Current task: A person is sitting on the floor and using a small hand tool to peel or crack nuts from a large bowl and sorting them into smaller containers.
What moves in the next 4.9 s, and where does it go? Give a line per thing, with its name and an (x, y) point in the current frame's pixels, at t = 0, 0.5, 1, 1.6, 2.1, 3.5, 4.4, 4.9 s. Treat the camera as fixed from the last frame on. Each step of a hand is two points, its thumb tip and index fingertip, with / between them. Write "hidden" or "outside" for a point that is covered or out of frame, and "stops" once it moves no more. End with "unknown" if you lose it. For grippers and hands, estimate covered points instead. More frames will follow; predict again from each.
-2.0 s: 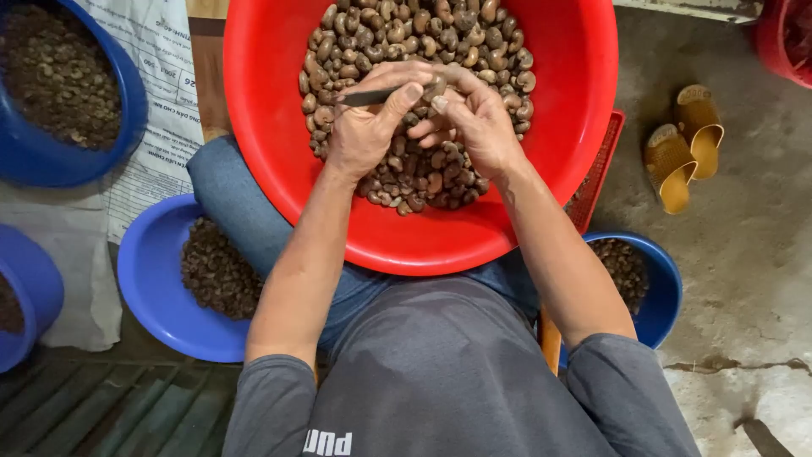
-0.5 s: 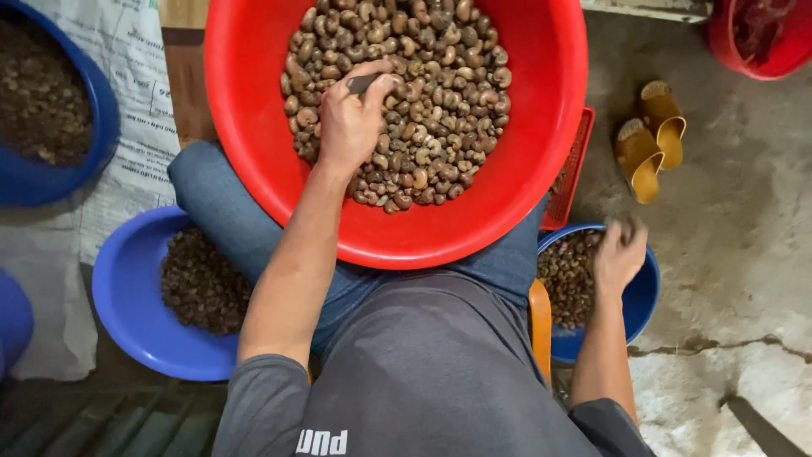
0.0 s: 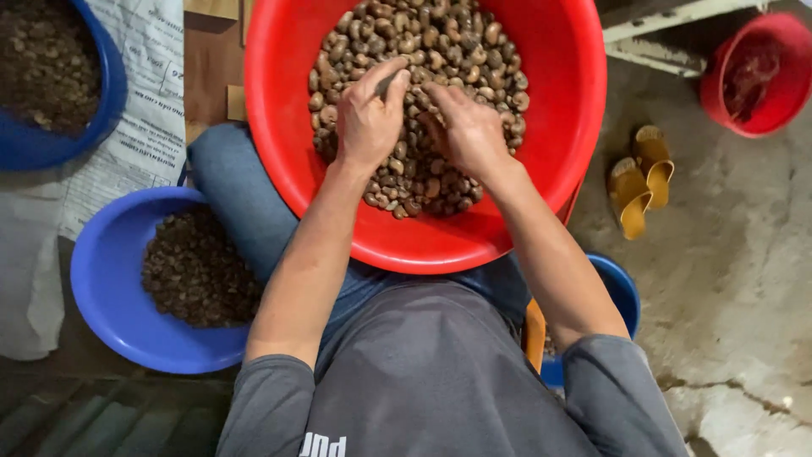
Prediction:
left hand: (402, 78)/(401, 62) (397, 78)/(395, 59) (405, 85)/(406, 67) (415, 85)/(424, 73) (414, 81)/(422, 68) (418, 87)/(426, 68) stops
right hand: (434, 115)/(431, 84) (422, 117)/(420, 94) (424, 116)/(439, 125) (436, 81)/(432, 72) (432, 86)/(426, 69) (437, 83)/(430, 76) (435, 87)/(428, 70) (442, 83)/(426, 68)

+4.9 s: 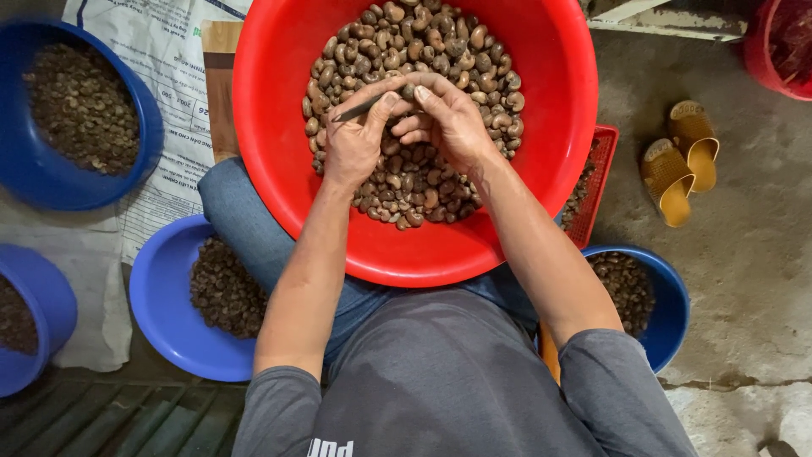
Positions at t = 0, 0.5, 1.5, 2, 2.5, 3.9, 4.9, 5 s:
right hand: (421, 91)/(406, 79) (423, 91)/(406, 82) (419, 92)/(402, 88) (418, 94)/(405, 83) (422, 88)/(406, 84) (413, 102)/(403, 94) (670, 177)/(675, 167) (654, 211)/(655, 208)

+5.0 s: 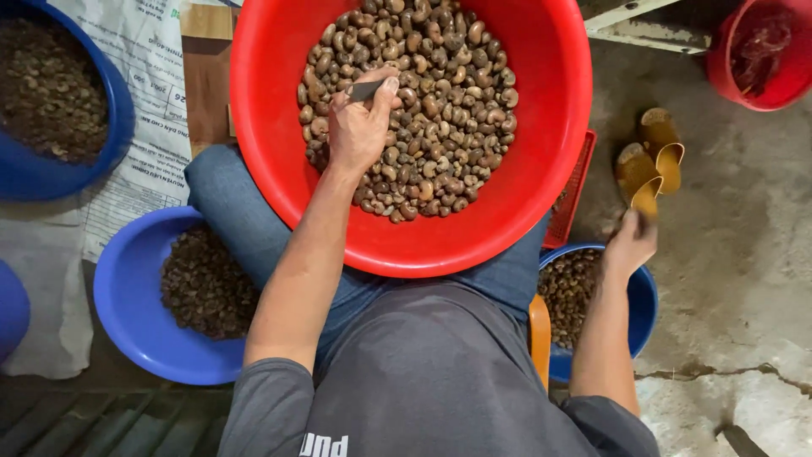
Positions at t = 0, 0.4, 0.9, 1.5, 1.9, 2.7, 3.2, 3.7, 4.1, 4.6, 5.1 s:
small dark knife blade: (367, 90) (368, 88) (371, 91) (374, 94) (380, 101) (370, 98) stops
left hand: (392, 86)/(394, 68) (389, 86)/(392, 65) (386, 87)/(386, 69) (391, 89)/(394, 73) (404, 97)/(410, 79) stops
right hand: (634, 213)/(634, 211) (619, 216)/(626, 208) (435, 117)/(427, 95) (414, 105)/(412, 97) (418, 89)/(406, 80) (408, 102)/(405, 76) (408, 102)/(406, 79) (409, 103)/(409, 85) (407, 102)/(409, 85) (409, 100)/(412, 87) (415, 98)/(414, 89)

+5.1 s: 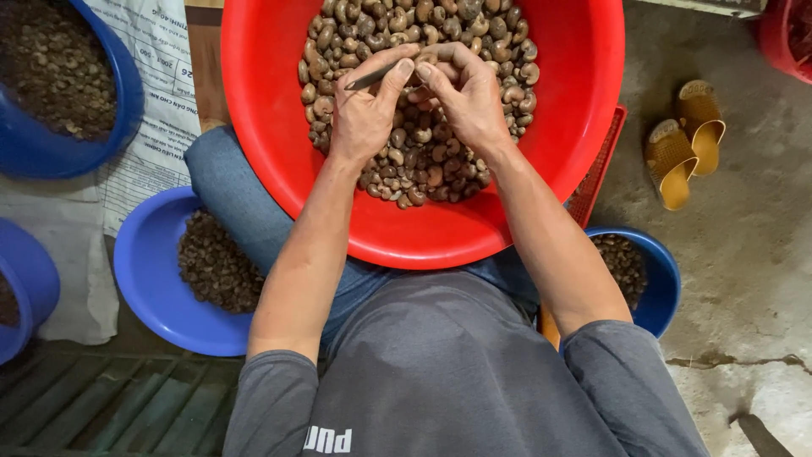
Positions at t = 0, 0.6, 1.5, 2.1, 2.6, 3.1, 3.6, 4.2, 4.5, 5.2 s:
small dark knife blade: (373, 77) (372, 78) (375, 77) (396, 90) (392, 90) (378, 81) (372, 76) stops
left hand: (409, 69)/(415, 47) (409, 69)/(414, 49) (409, 71)/(414, 53) (417, 85)/(422, 67) (416, 81)/(421, 64) (410, 73)/(416, 56) stops
right hand: (422, 69)/(421, 59) (421, 68)/(421, 57) (414, 73)/(415, 61) (418, 87)/(413, 75) (415, 86)/(413, 71) (413, 80)/(413, 63) stops

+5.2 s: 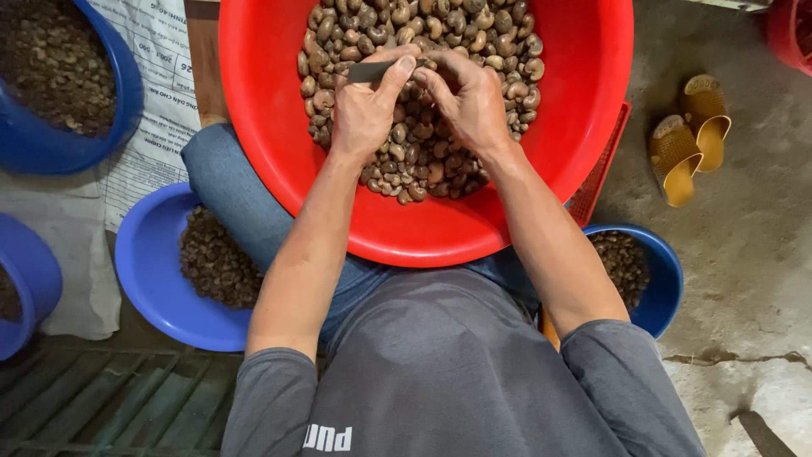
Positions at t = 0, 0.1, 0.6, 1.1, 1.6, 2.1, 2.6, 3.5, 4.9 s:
left hand: (408, 65)/(414, 52) (407, 63)/(413, 52) (406, 61)/(413, 49) (407, 61)/(414, 50) (410, 64)/(417, 51) (407, 60)/(414, 50) (402, 55)/(411, 47) (401, 59)/(410, 52) (400, 58)/(400, 78)
right hand: (419, 75)/(421, 58) (419, 74)/(421, 58) (426, 64)/(421, 46) (426, 64)/(420, 48) (430, 62)/(420, 47) (425, 68)/(417, 43) (427, 65)/(418, 41) (418, 75)/(415, 51) (419, 77)/(422, 66)

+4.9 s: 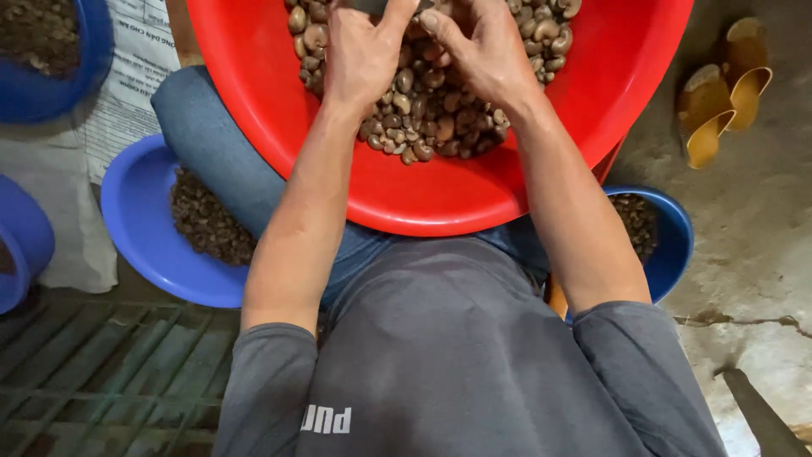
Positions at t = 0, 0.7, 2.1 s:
small dark knife blade: (370, 5) outside outside
brown cashew nut: (424, 9) (430, 4) outside
left hand: outside/(406, 20) outside outside
right hand: (428, 19)/(432, 6) (430, 20)/outside outside

